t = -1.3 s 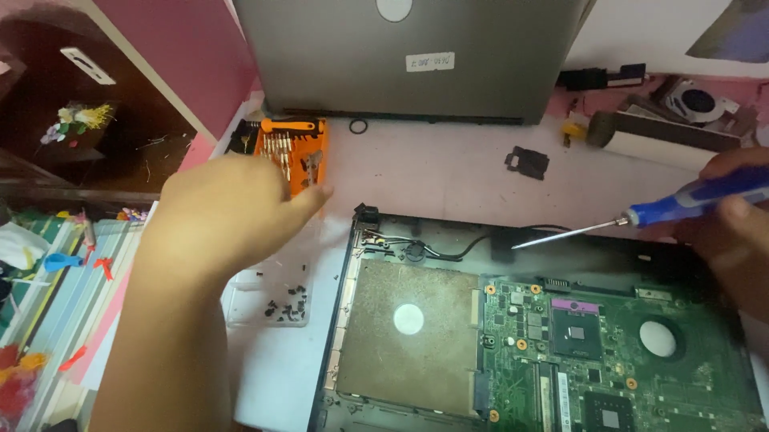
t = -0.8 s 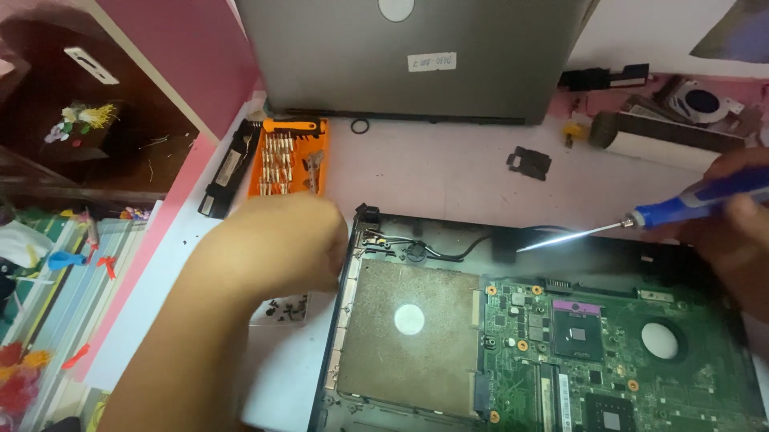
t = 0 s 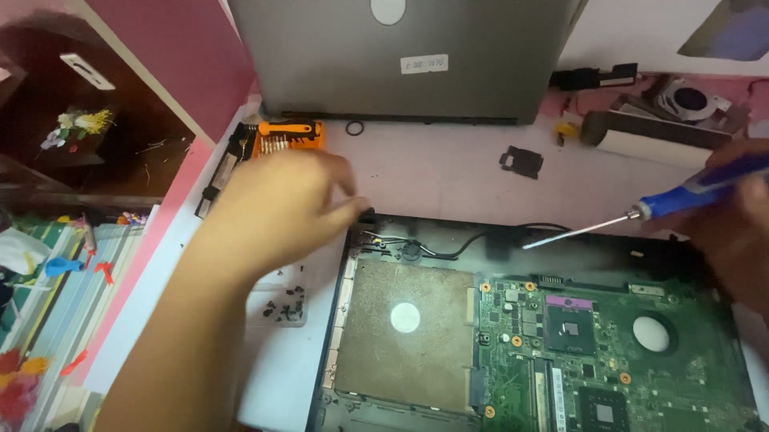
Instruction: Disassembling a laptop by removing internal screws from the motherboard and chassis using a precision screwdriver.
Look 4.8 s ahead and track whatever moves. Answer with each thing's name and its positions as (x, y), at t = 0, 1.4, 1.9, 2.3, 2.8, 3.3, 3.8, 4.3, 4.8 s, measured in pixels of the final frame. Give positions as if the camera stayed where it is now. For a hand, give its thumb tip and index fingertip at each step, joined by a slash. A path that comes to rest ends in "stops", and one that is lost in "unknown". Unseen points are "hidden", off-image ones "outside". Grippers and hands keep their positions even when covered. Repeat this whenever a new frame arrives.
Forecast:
blue and grey screwdriver: (679, 200) outside outside outside outside outside outside outside outside
left hand: (361, 204)/(343, 209) (492, 335)/(487, 278) (487, 343)/(485, 278) (487, 343)/(484, 279) (487, 341)/(487, 281) (490, 331)/(486, 278) (490, 327)/(487, 279) (486, 321)/(491, 276) (484, 321)/(488, 276)
right hand: (740, 182)/(709, 165) outside outside outside outside outside outside outside outside

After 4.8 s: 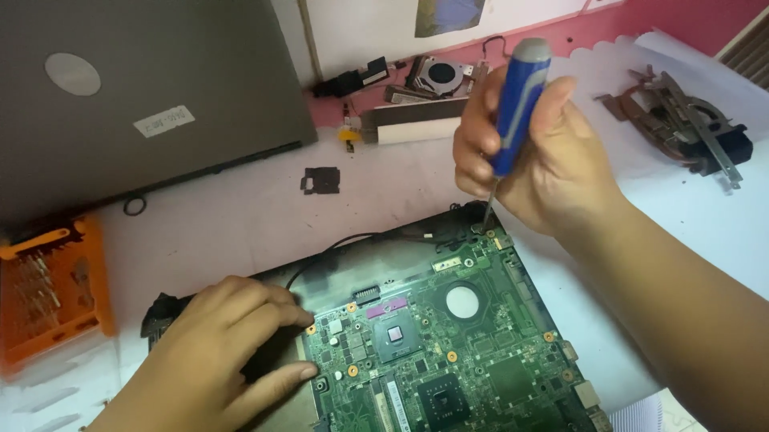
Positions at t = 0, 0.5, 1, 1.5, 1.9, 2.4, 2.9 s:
right hand: (562, 80)/(492, 112) (551, 79)/(483, 116) (566, 71)/(475, 103) (564, 76)/(476, 113) (552, 88)/(484, 131) (547, 97)/(487, 119) (542, 103)/(484, 121)

